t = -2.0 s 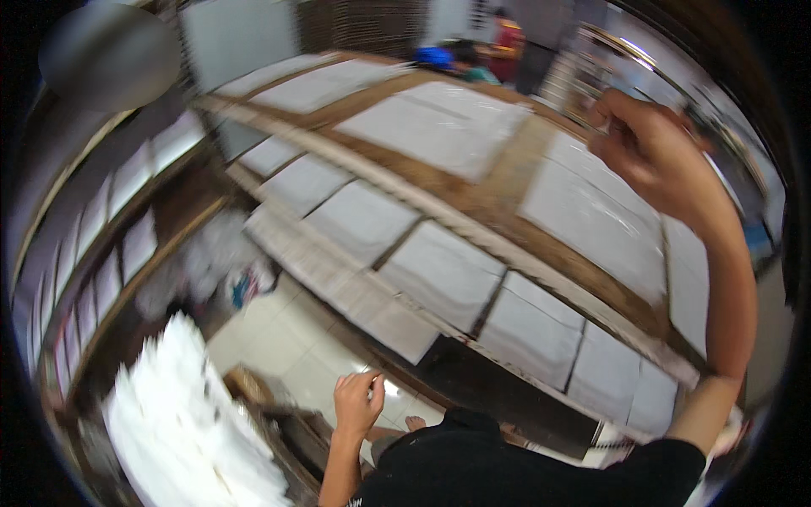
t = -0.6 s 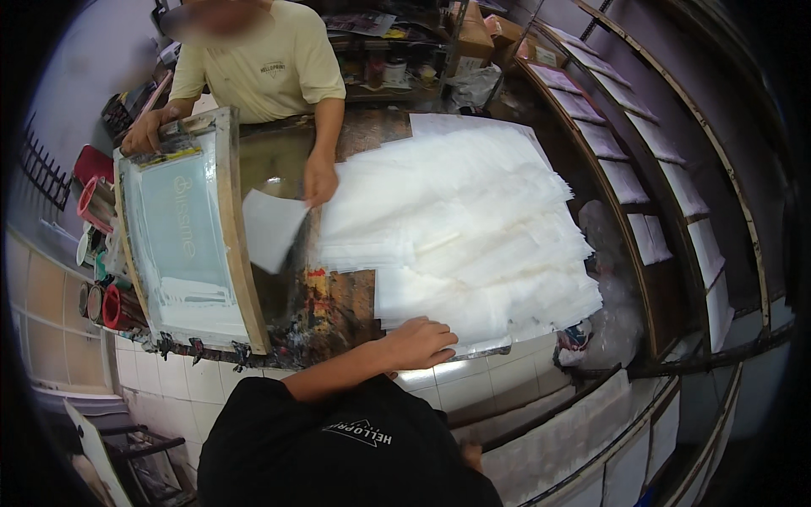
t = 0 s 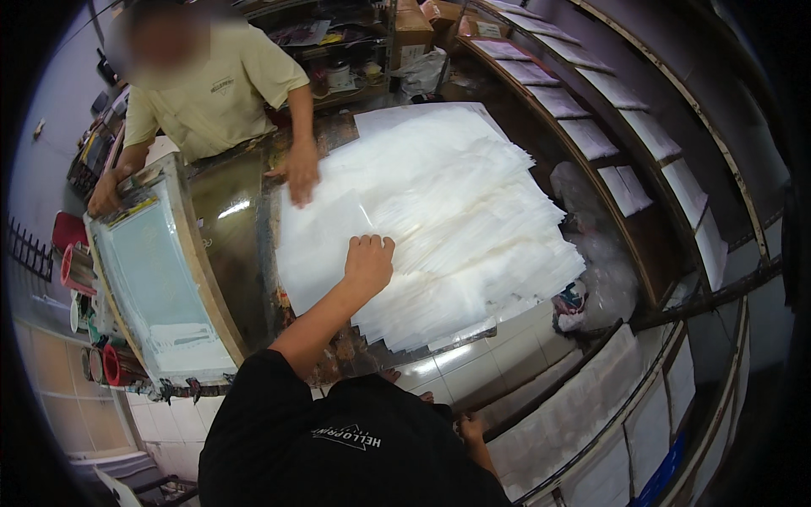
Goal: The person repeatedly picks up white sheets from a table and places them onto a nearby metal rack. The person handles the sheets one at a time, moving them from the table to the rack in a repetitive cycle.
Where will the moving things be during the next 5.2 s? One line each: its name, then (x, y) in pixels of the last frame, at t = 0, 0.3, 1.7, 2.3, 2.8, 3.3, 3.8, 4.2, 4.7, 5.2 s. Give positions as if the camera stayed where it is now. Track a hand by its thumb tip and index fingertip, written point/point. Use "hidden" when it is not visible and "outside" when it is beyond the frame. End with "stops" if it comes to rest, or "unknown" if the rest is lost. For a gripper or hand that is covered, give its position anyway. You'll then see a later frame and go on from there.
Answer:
white printed plastic sheet: hidden hidden hidden hidden hidden hidden hidden hidden (321, 263) (314, 247)
left hand: (389, 261)/(383, 246) (397, 266)/(391, 258) (423, 485)/(426, 482) (380, 450)/(383, 442) (389, 460)/(391, 454) (418, 461)/(423, 454) (414, 383)/(415, 373) (411, 369)/(413, 364) (425, 318)/(423, 304) (390, 258)/(379, 252)

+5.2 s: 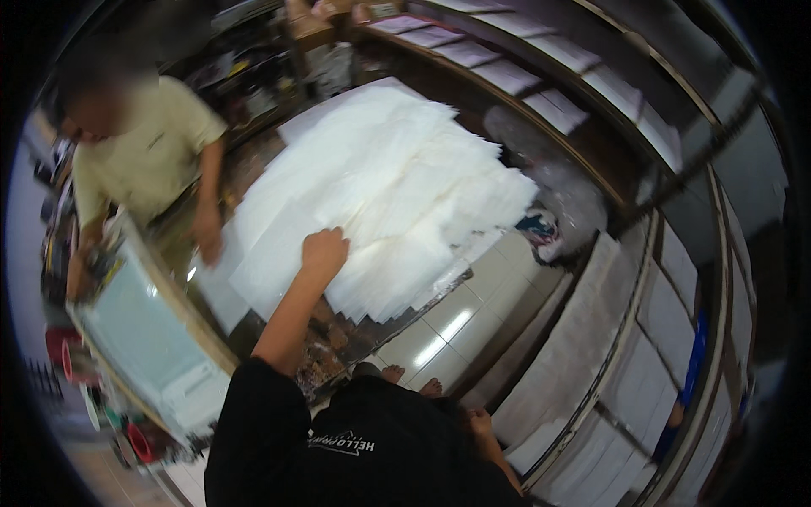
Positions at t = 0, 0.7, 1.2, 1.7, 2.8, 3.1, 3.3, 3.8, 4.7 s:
white printed plastic sheet: (276, 257) (529, 384) hidden hidden hidden hidden hidden hidden hidden
left hand: (348, 242)/(337, 240) (488, 434)/(497, 430) (514, 456)/(520, 453) (436, 462)/(437, 456) (451, 427)/(453, 420) (434, 377)/(432, 371) (420, 352)/(418, 348) (405, 338)/(403, 336) (407, 293)/(401, 287)
right hand: (468, 408)/(466, 410) (528, 411)/(523, 405) unknown

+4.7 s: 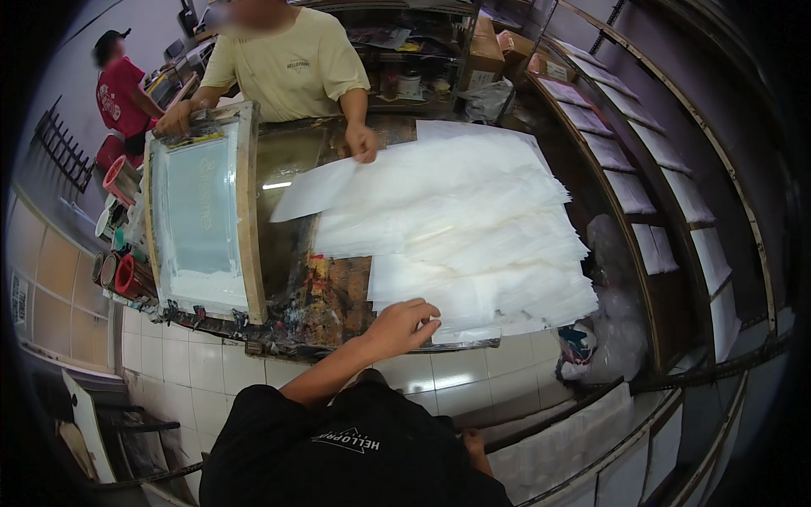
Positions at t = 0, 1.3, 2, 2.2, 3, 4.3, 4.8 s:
white printed plastic sheet: (317, 189) (497, 225) (381, 484) outside outside outside hidden
left hand: (437, 324)/(435, 316) (486, 247)/(498, 241) (327, 469)/(337, 481) (282, 492)/(293, 504) (236, 402)/(241, 399) (251, 414)/(256, 411) (313, 423)/(324, 417)
right hand: (462, 430)/(461, 430) (463, 405)/(460, 406) (350, 477)/(354, 475) outside unknown

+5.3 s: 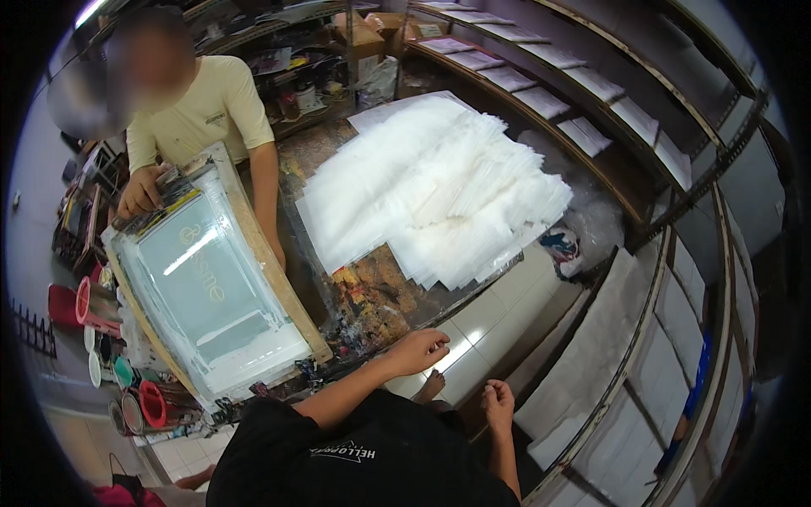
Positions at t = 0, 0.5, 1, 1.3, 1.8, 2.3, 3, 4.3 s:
white printed plastic sheet: hidden (365, 180) (372, 174) (371, 171) (496, 191) (526, 427) hidden hidden
left hand: (446, 351)/(445, 343) (468, 263)/(462, 254) (429, 168)/(421, 159) (421, 164)/(420, 160) (501, 241)/(516, 226) (471, 447)/(491, 454) (378, 427)/(385, 422) (357, 437)/(359, 430)
right hand: (488, 386)/(488, 383) (518, 353)/(516, 352) (533, 361)/(530, 361) (533, 373)/(530, 374) (530, 341)/(529, 334) (504, 439)/(502, 437) unknown

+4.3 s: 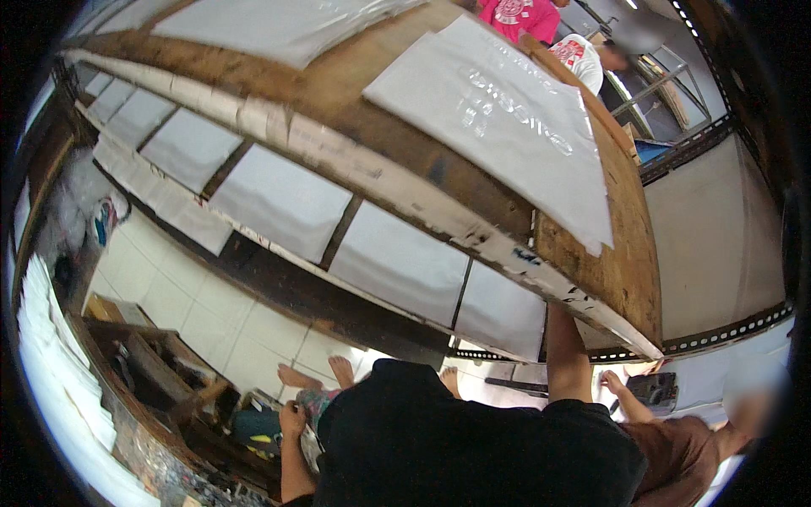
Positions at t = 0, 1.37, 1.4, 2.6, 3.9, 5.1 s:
white printed plastic sheet: hidden hidden hidden hidden (88, 315) (488, 312)
left hand: (301, 405)/(296, 404) (126, 381)/(124, 381) (122, 381)/(120, 381) unknown
right hand: (549, 254)/(552, 256) (155, 337)/(157, 336) (150, 334)/(152, 333) (126, 291)/(129, 291) (107, 312)/(112, 308) (534, 331)/(535, 327)

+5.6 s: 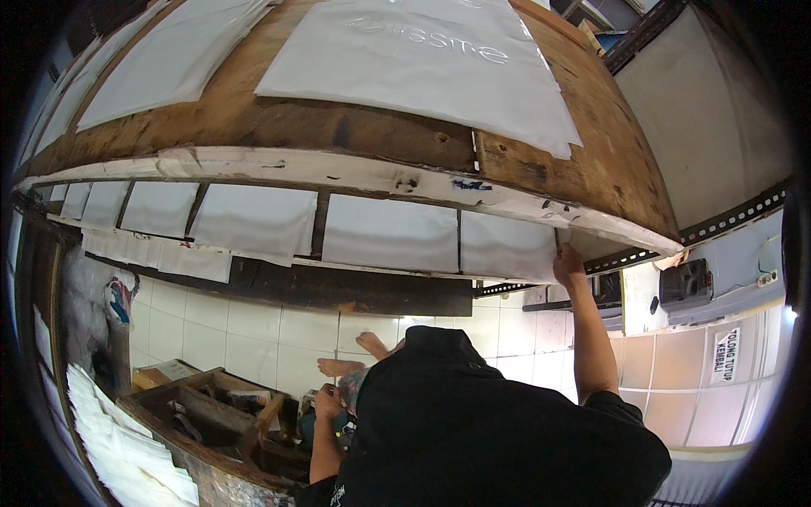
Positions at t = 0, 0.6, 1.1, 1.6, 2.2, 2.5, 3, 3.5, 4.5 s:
white printed plastic sheet: hidden hidden hidden outside outside outside (144, 397) (266, 162) (474, 126)
left hand: (337, 387)/(334, 388) (338, 386)/(335, 385) (302, 380)/(300, 379) (190, 422)/(188, 421) (165, 486)/(162, 498) (163, 472)/(168, 481) (166, 387)/(161, 381) (234, 351)/(225, 345) (337, 396)/(338, 398)
right hand: (559, 256)/(560, 252) (547, 236)/(553, 227) (300, 331)/(287, 324) (215, 375)/(206, 372) (206, 371)/(200, 367) (201, 372)/(196, 368) (145, 389)/(150, 384) (324, 123)/(324, 109) (465, 98)/(467, 99)

